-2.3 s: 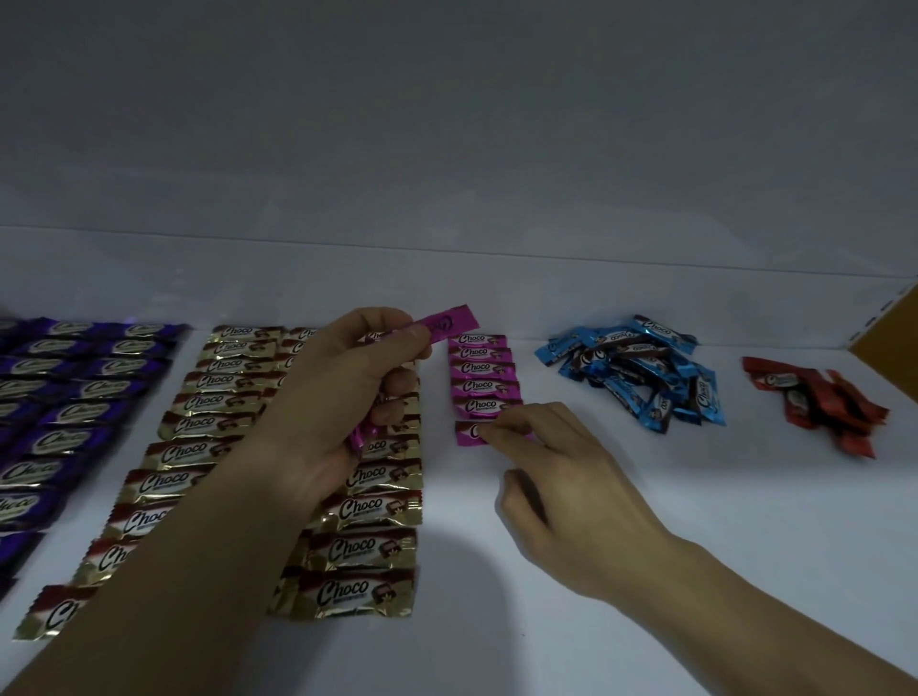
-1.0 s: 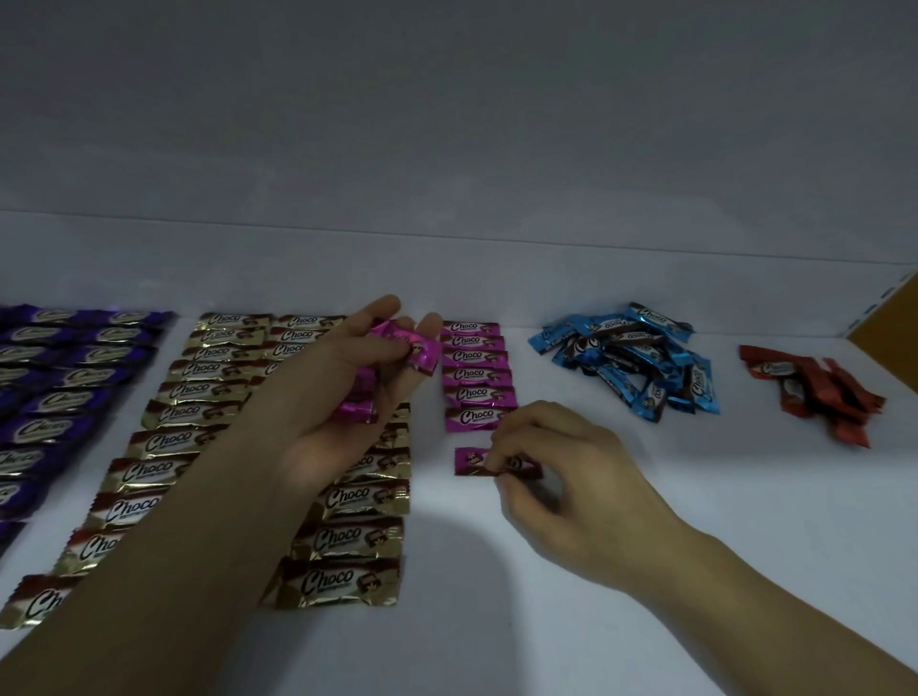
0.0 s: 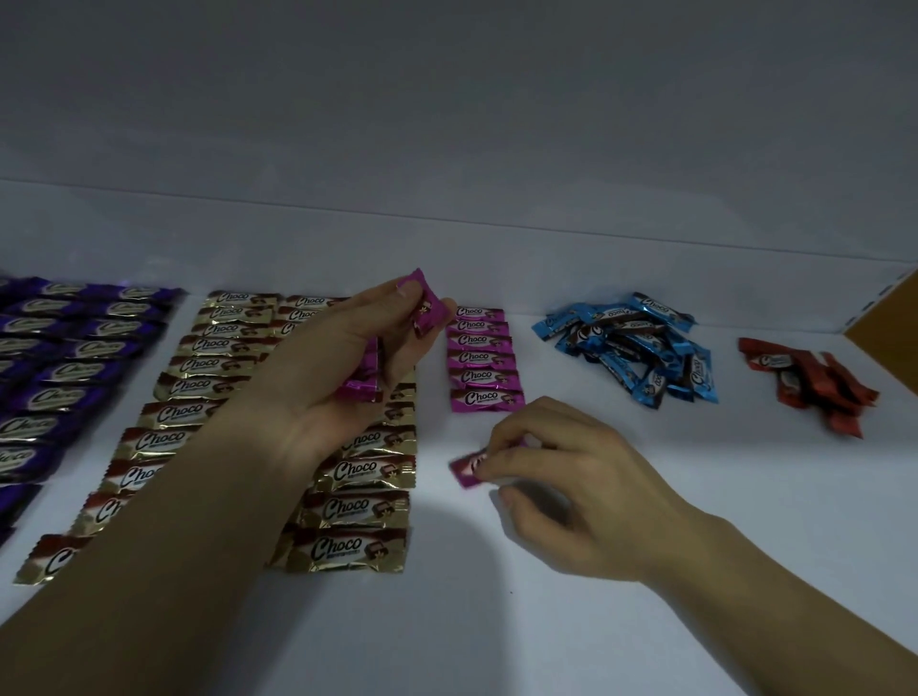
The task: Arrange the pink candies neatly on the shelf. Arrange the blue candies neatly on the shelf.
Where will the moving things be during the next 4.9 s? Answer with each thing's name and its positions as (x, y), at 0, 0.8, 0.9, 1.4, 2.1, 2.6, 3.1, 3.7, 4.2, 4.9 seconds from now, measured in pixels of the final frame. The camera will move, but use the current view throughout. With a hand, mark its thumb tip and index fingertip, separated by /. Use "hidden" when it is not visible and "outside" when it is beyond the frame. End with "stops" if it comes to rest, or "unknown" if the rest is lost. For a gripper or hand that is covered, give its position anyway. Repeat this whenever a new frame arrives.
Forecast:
pink Choco candy: (482, 465) (483, 423) stops
pink Choco candy: (426, 303) (438, 323) (440, 333) (517, 408) (490, 469) (489, 452) (496, 446) stops
pink Choco candy: (364, 373) (377, 409) (378, 415) (393, 393) (417, 292) (431, 305) (502, 392) (498, 504) (494, 483) (499, 470)
left hand: (422, 285)/(445, 295) (426, 302)/(431, 317) (430, 310)/(434, 321) (436, 352)/(451, 314) (402, 283)/(399, 266) (413, 284)/(415, 276) (489, 370)/(479, 361) (447, 366)/(454, 349) (447, 376)/(451, 358) (453, 366)/(462, 346)
right hand: (508, 486)/(484, 470) (508, 465)/(488, 435) (507, 455)/(490, 427) (522, 437)/(520, 422) (511, 511)/(486, 472) (506, 510)/(481, 459) (497, 402)/(523, 360) (536, 515)/(523, 504) (519, 537)/(497, 496) (617, 483)/(601, 438)

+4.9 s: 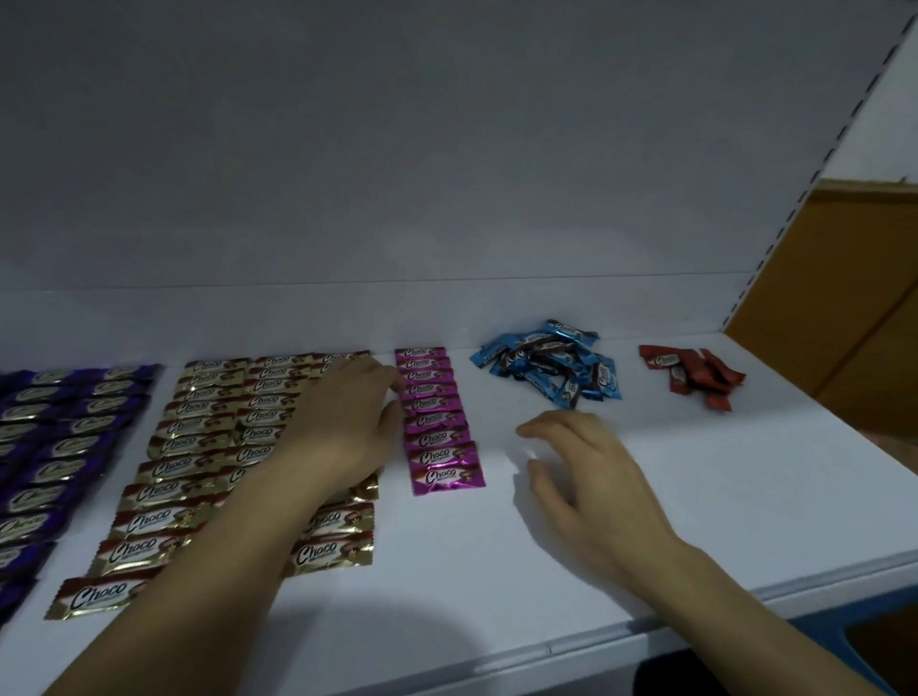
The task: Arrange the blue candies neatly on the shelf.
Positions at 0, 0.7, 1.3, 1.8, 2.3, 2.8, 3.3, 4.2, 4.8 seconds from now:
bunch of blue candies: (529, 360) (577, 356) (530, 326) (567, 345) (578, 360) (573, 355) (566, 348) (456, 299) (422, 317)
pile of blue candies: (568, 366) (602, 359) (581, 364) (598, 367) (605, 362) (612, 358) stops
blue Choco candy: hidden hidden hidden hidden hidden hidden hidden (565, 344) (512, 365)
left hand: (400, 394)/(407, 378) (600, 374)/(574, 319) (555, 317)/(542, 311) (586, 316)/(586, 316) (593, 334)/(612, 358) (592, 320)/(594, 329) (598, 319)/(596, 331) (493, 282)/(493, 281) (454, 300)/(454, 299)
right hand: (534, 466)/(520, 435) (628, 344)/(603, 333) (639, 334)/(615, 329) (627, 309)/(609, 288) (606, 329)/(606, 315) (616, 326)/(616, 321) (616, 333)/(606, 326) (563, 352)/(556, 345) (514, 365)/(492, 361)

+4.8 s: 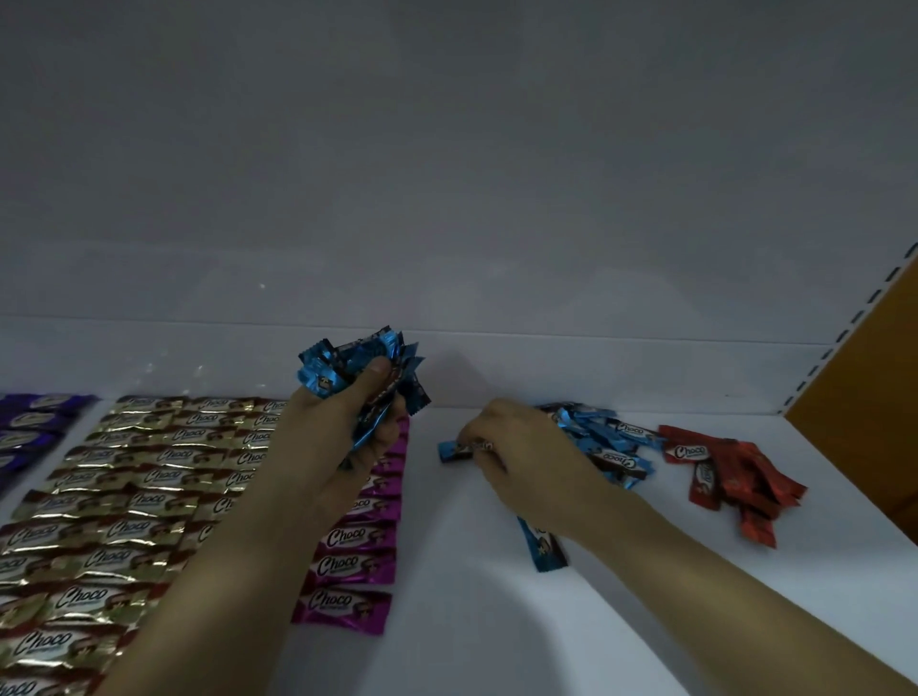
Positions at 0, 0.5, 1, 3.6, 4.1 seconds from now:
bunch of blue candies: (366, 376) (352, 371) (347, 371) (138, 323) (168, 328)
blue Choco candy: (465, 451) (466, 425) (459, 410) (467, 412) (467, 412)
blue Choco candy: hidden hidden hidden (301, 432) (373, 406)
left hand: (387, 366)/(396, 362) (369, 361)/(378, 351) (367, 359)/(378, 351) (137, 306)/(171, 290) (181, 311)/(216, 297)
right hand: (479, 443)/(455, 434) (474, 427)/(460, 425) (487, 419)/(460, 412) (299, 449)/(313, 427) (386, 434)/(388, 419)

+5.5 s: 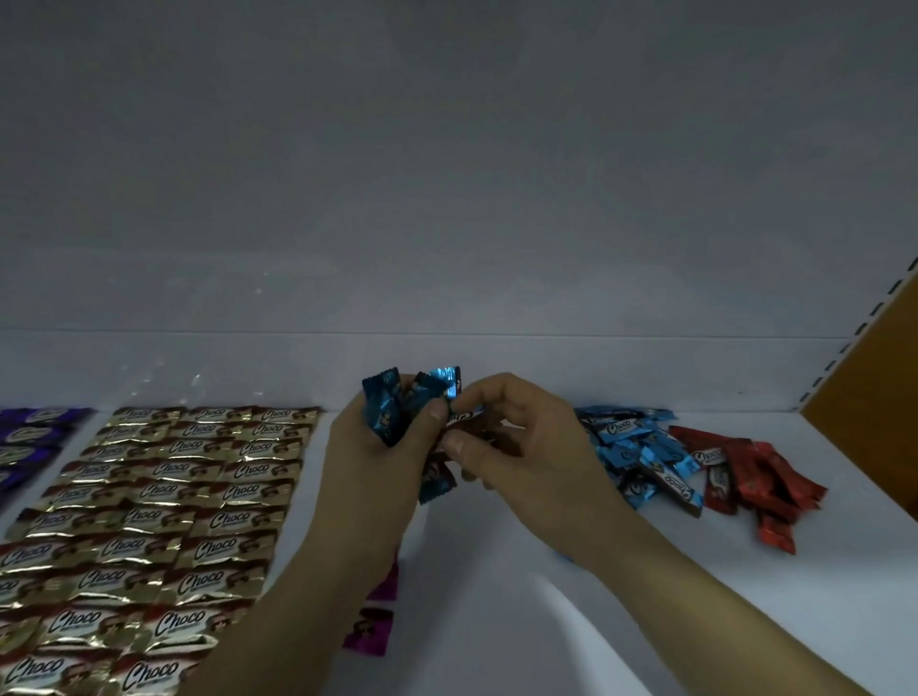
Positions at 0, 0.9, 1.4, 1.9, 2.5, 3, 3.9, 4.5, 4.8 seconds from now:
bunch of blue candies: (412, 409) (372, 387) (363, 383) (420, 414) (395, 422) (383, 408) (377, 399) (427, 417) (420, 422)
blue Choco candy: (465, 418) (476, 509) (463, 453) (467, 454) stops
blue Choco candy: hidden hidden hidden (473, 435) (537, 443) (489, 491) (465, 472) (474, 469) (474, 469)
blue Choco candy: hidden hidden hidden hidden hidden hidden hidden (479, 417) (509, 370)
left hand: (433, 400)/(434, 382) (389, 373)/(393, 364) (379, 367)/(379, 360) (445, 403)/(452, 398) (407, 397)/(455, 403) (412, 403)/(417, 386) (405, 397)/(411, 389) (461, 419)/(471, 418) (454, 416)/(466, 417)
right hand: (454, 435)/(457, 407) (493, 485)/(494, 496) (488, 490)/(467, 445) (488, 442)/(483, 414) (530, 456)/(510, 426) (496, 503)/(485, 499) (483, 469)/(454, 446) (500, 429)/(515, 399) (535, 402)/(543, 374)

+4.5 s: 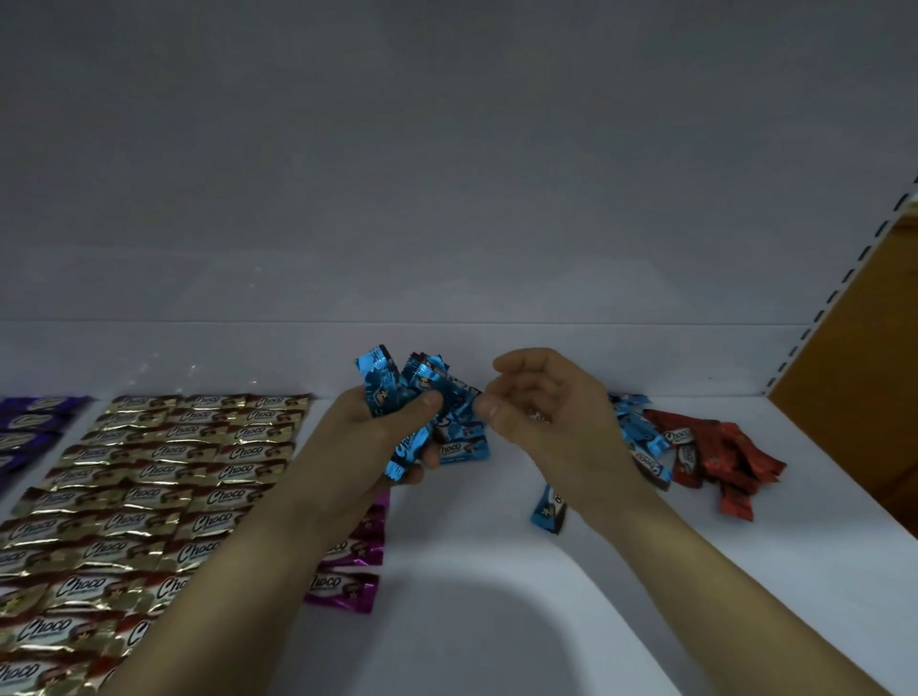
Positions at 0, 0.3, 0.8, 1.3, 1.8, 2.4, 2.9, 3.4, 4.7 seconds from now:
bunch of blue candies: (409, 395) (403, 400) (352, 383) (355, 386) (355, 381) (400, 394) (399, 392) (377, 380) (397, 393)
blue Choco candy: (458, 395) (485, 351) (451, 522) (446, 499) (445, 478) (453, 473) stops
blue Choco candy: hidden hidden hidden hidden hidden (436, 390) (482, 449) (457, 523) (453, 497)
left hand: (440, 396)/(450, 397) (433, 394)/(446, 396) (369, 351)/(393, 365) (376, 351)/(402, 371) (390, 378)/(397, 367) (444, 415)/(443, 397) (434, 401)/(441, 402) (407, 392)/(427, 386) (430, 391)/(430, 420)
right hand: (477, 405)/(490, 378) (509, 380)/(515, 354) (436, 537)/(426, 508) (459, 503)/(447, 497) (474, 506)/(444, 472) (510, 412)/(497, 397) (517, 446)/(502, 431) (487, 556)/(461, 523) (482, 452)/(484, 432)

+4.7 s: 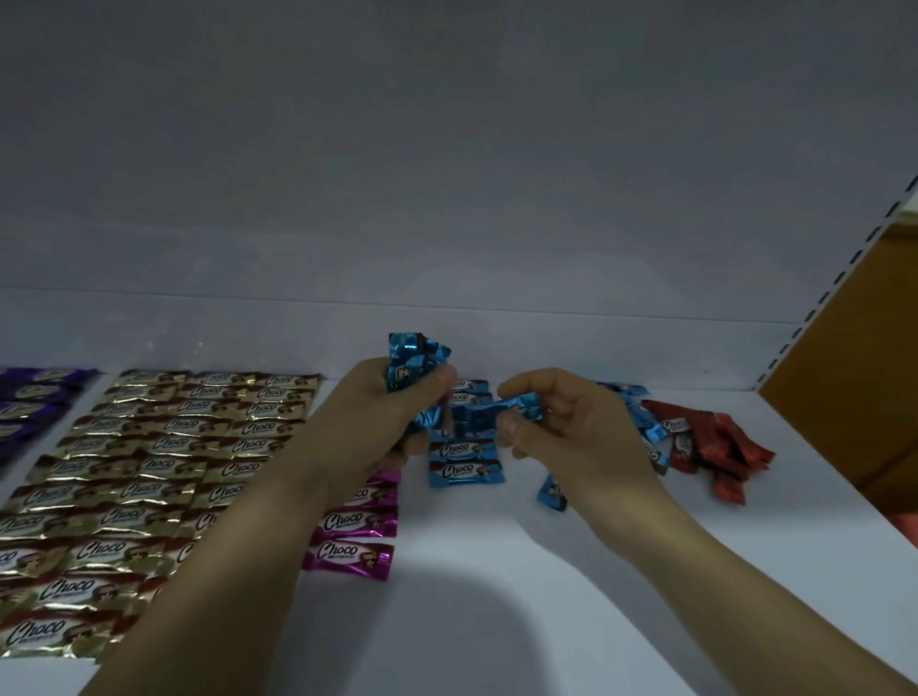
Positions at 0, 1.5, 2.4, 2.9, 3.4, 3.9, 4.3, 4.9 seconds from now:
bunch of blue candies: (416, 370) (411, 370) (405, 375) (408, 363) (417, 373) (424, 390) (412, 390) (445, 389)
blue Choco candy: (498, 413) (467, 497) stops
blue Choco candy: hidden hidden (483, 547) (464, 525) stops
blue Choco candy: hidden hidden hidden (438, 372) (444, 380) (494, 401) (477, 587) (465, 565)
left hand: (449, 370)/(447, 397) (429, 384)/(459, 369) (427, 371)/(427, 379) (435, 355)/(439, 378) (433, 384)/(451, 390) (467, 409)/(472, 415) (412, 382)/(460, 394) (457, 391)/(460, 387)
right hand: (496, 430)/(499, 409) (509, 497)/(486, 458) (503, 540)/(495, 538) (485, 571)/(467, 539) (488, 571)/(467, 535) (503, 414)/(503, 390) (507, 598)/(492, 591) (502, 618)/(479, 584)

